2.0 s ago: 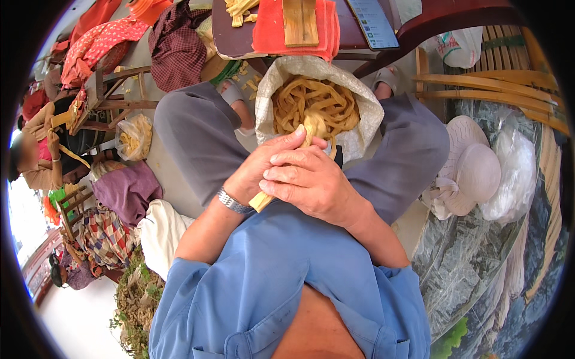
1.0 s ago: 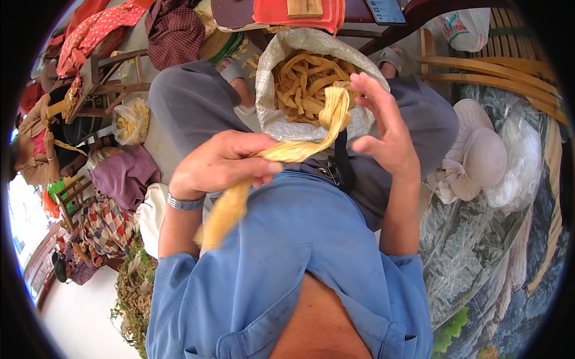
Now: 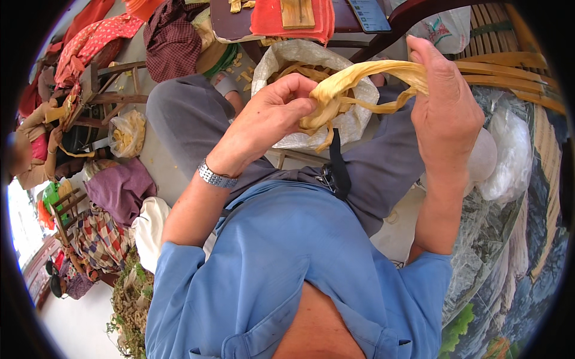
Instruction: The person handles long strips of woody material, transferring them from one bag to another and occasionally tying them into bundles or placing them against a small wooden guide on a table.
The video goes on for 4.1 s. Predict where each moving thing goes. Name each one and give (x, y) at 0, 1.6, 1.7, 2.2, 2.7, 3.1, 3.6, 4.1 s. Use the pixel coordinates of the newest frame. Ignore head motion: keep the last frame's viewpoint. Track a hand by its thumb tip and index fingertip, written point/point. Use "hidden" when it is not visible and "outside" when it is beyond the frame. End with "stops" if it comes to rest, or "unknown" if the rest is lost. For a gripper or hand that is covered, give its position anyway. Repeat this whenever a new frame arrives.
long pale yellow fibrous strip: (368, 69) (395, 64) (379, 77) (351, 104) (350, 103) (347, 115) (319, 94) (314, 100)
left hand: (320, 101)/(323, 93) (235, 131)/(245, 152) (249, 137)/(261, 160) (323, 126)/(329, 148) (293, 154)/(297, 165) (312, 143)/(322, 152) (305, 110)/(320, 113) (313, 116)/(324, 119)
right hand: (413, 68)/(403, 39) (502, 47)/(501, 44) (471, 57)/(472, 46) (367, 98)/(358, 84) (389, 74)/(385, 68) (379, 91)/(374, 74) (322, 154)/(308, 136) (300, 174)/(293, 167)

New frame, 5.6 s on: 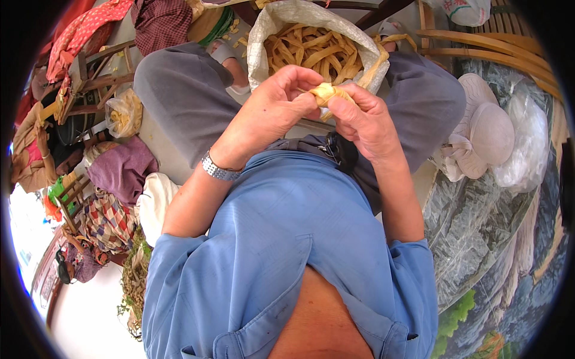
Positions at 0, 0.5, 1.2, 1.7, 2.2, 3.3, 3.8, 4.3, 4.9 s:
long pale yellow fibrous strip: (334, 94) (323, 87) (307, 85) (309, 87) (375, 75) outside (297, 64) (314, 48) (311, 99)
left hand: (316, 91)/(321, 85) (313, 89)/(314, 90) (296, 87)/(297, 103) (267, 80)/(262, 100) (304, 127)/(301, 121) outside (274, 34)/(289, 52) (310, 74)/(326, 77) (293, 109)/(305, 98)
right hand: (339, 98)/(326, 99) (330, 85)/(323, 95) (304, 105)/(321, 99) (326, 98)/(341, 100) (306, 123)/(330, 119) outside (313, 64)/(302, 49) (274, 165)/(255, 150) (317, 81)/(317, 100)

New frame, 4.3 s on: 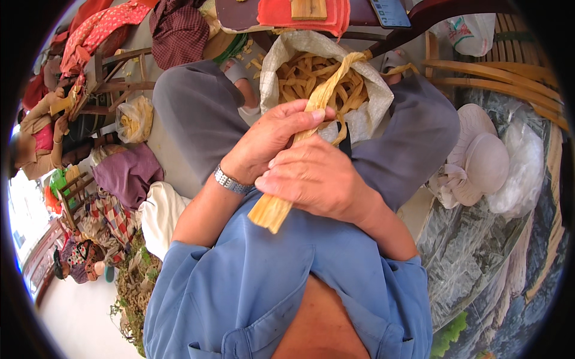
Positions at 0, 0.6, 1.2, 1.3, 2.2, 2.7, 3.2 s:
long pale yellow fibrous strip: (323, 90) (317, 134) (323, 127) (323, 128) (310, 118) (362, 113) (361, 153)
left hand: (318, 114)/(332, 115) (300, 143)/(312, 133) (309, 125)/(319, 108) (309, 125)/(319, 108) (274, 99)/(276, 99) (306, 153)/(314, 132) (288, 230)/(280, 220)
right hand: (282, 195)/(266, 182) (324, 117)/(322, 134) (317, 135)/(317, 128) (319, 135)/(317, 130) (329, 120)/(323, 123) (308, 147)/(316, 139) (308, 231)/(327, 223)

